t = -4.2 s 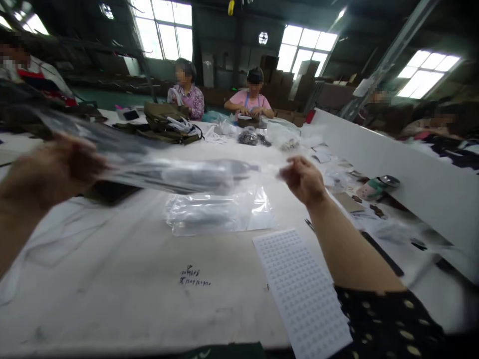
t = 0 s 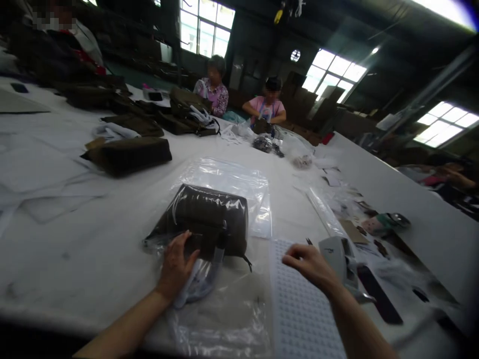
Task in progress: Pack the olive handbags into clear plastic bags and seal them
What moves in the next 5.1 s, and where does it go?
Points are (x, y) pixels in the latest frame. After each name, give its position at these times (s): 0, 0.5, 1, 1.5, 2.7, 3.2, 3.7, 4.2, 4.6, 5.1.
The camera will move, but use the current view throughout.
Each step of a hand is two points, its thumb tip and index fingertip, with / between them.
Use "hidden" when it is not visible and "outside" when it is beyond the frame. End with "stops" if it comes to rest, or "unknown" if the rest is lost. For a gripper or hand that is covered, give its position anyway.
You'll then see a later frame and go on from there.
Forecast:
clear plastic bag: (210, 259) (203, 261) (203, 258) (205, 252) (202, 253) (200, 253) (202, 252) (203, 253) stops
piece of clear tape: (281, 260) (235, 248) (189, 235) (192, 235) (187, 229) (185, 228) (185, 229) (184, 225) (186, 225) hidden
left hand: (196, 250)/(190, 232) (192, 253)/(189, 239) (188, 248)/(184, 232) (185, 254)/(196, 243) (185, 241)/(185, 237) (183, 231)/(185, 231) (183, 233)/(182, 240) (183, 235)/(181, 241) (184, 235)/(179, 225) (197, 256)/(206, 246)
right hand: (284, 262)/(288, 269) (198, 231)/(204, 221) (193, 253)/(193, 236) (195, 261)/(196, 235) (191, 247)/(195, 226) (184, 258)/(189, 228) (195, 256)/(187, 230) (211, 224)/(216, 226) (191, 221)/(192, 226) (199, 216)/(200, 216)

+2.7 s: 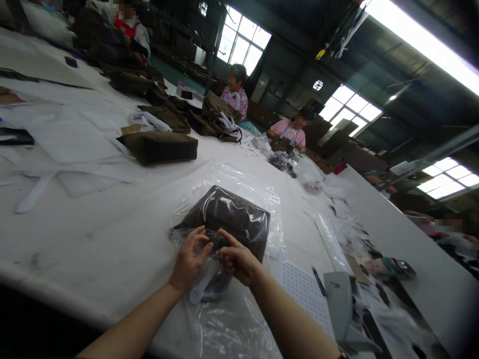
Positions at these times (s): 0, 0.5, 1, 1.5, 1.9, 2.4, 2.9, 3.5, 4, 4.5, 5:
olive handbag: (226, 225) (226, 225) (227, 225) (226, 225) (226, 225) (225, 226) (227, 224) (229, 227) (220, 237) (223, 234) (216, 244)
clear plastic bag: (226, 261) (226, 261) (225, 261) (226, 261) (225, 263) (225, 264) (227, 262) (228, 263) (213, 267) (217, 260) (206, 266)
left hand: (210, 245)/(209, 241) (212, 236)/(211, 235) (211, 238)/(207, 243) (211, 239)/(206, 245) (210, 239)/(205, 227) (215, 262)/(225, 254) (217, 264)/(227, 250) outside/(222, 311) unknown
right hand: (220, 255)/(220, 231) (213, 264)/(215, 233) (217, 263)/(213, 234) (238, 234)/(240, 236) (219, 227)/(217, 231) (225, 223)/(225, 223) (231, 215)/(240, 204) (280, 311)/(265, 313) (235, 332)/(233, 306) (247, 305)/(245, 301) (230, 289)/(225, 290)

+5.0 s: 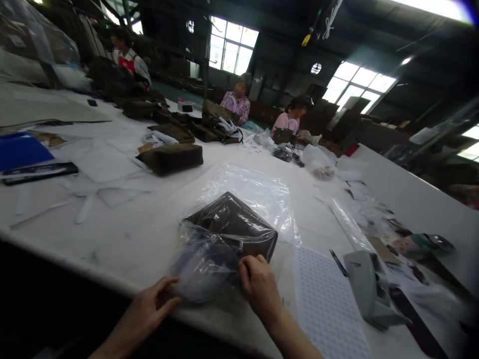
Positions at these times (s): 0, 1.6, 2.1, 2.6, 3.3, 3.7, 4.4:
clear plastic bag: (221, 249) hidden hidden hidden (220, 248) (220, 247) (229, 243)
piece of clear tape: hidden (415, 298) (426, 326) (372, 285) hidden hidden hidden
right hand: (242, 264)/(239, 266) (416, 295)/(410, 289) (429, 315)/(419, 317) (369, 285)/(375, 298) (206, 236)/(208, 222) (214, 219)/(216, 194) (225, 284)/(217, 274)

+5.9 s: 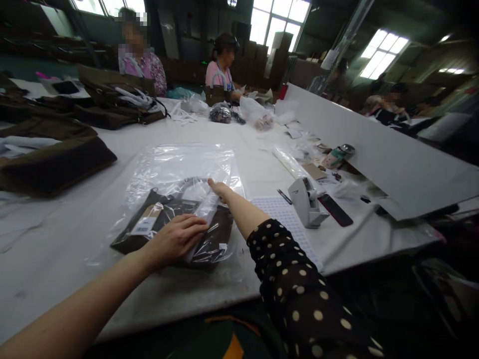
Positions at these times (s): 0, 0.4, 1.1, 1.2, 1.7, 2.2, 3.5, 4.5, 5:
olive handbag: (178, 229) (184, 221) (194, 221) (194, 220) (192, 220) (171, 222) (217, 202) stops
clear plastic bag: (178, 224) (187, 218) (196, 218) (197, 218) (195, 218) (173, 219) (222, 200) stops
white sheet of labels: (288, 221) (288, 221) (288, 221) (288, 221) (288, 221) (288, 221) (289, 228) (287, 228) (284, 231)
left hand: (200, 235)/(209, 229) (206, 240)/(225, 238) (206, 247)/(216, 252) (206, 247)/(221, 249) (204, 246)/(220, 251) (194, 241)/(213, 239) (269, 200)/(267, 197) (278, 197)/(272, 197) (276, 191)/(272, 193)
right hand: (205, 175)/(210, 177) (223, 269)/(228, 237) (230, 264)/(224, 258) (231, 264)/(224, 258) (248, 251)/(246, 241) (223, 246)/(225, 222) (281, 246)/(282, 232) (303, 213)/(308, 209) (304, 211)/(303, 213)

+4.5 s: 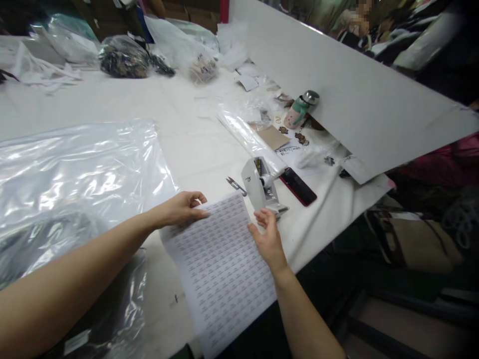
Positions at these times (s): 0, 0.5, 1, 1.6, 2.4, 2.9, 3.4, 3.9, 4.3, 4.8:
olive handbag: (60, 299) (60, 299) (60, 299) (60, 299) (60, 299) (60, 299) outside outside outside outside
clear plastic bag: (67, 297) (67, 297) (67, 297) (67, 297) (67, 297) (67, 297) outside outside outside outside
white sheet of labels: (223, 269) (223, 270) (217, 278) (217, 284) (218, 272) stops
small white label sticker: hidden hidden hidden (231, 247) (222, 249) (101, 345) outside (74, 354) outside outside
left hand: (210, 214)/(205, 210) (203, 207)/(204, 205) (231, 239)/(235, 230) (229, 253)/(230, 250) (217, 251)/(217, 251) (98, 350)/(106, 298) outside/(50, 347) outside outside outside
right hand: (251, 224)/(259, 212) (251, 224)/(250, 227) (240, 237)/(249, 217) (232, 259)/(235, 237) (241, 250)/(248, 233) (118, 336)/(116, 343) outside (71, 352)/(97, 348) (56, 358)/(80, 356) outside

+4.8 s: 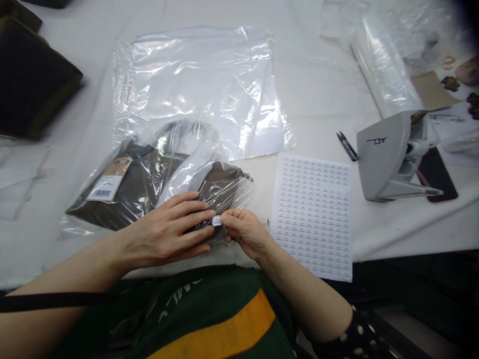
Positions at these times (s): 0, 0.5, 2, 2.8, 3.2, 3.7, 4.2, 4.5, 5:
clear plastic bag: (159, 186) (159, 188) (160, 187) (163, 183) (162, 183) (165, 182) (167, 182) (167, 182) (164, 193)
left hand: (201, 244)/(213, 235) (204, 244)/(214, 230) (202, 243)/(214, 231) (200, 239)/(214, 227) (200, 239)/(212, 227) (202, 238)/(213, 226) (202, 237)/(215, 226) (202, 239)/(214, 225) (161, 231)/(170, 218)
right hand: (219, 217)/(223, 224) (225, 216)/(229, 224) (219, 213)/(221, 221) (220, 211)/(217, 218) (225, 237)/(218, 220) (218, 238)/(216, 215) (223, 238)/(224, 214) (219, 243)/(218, 220) (267, 213)/(270, 198)

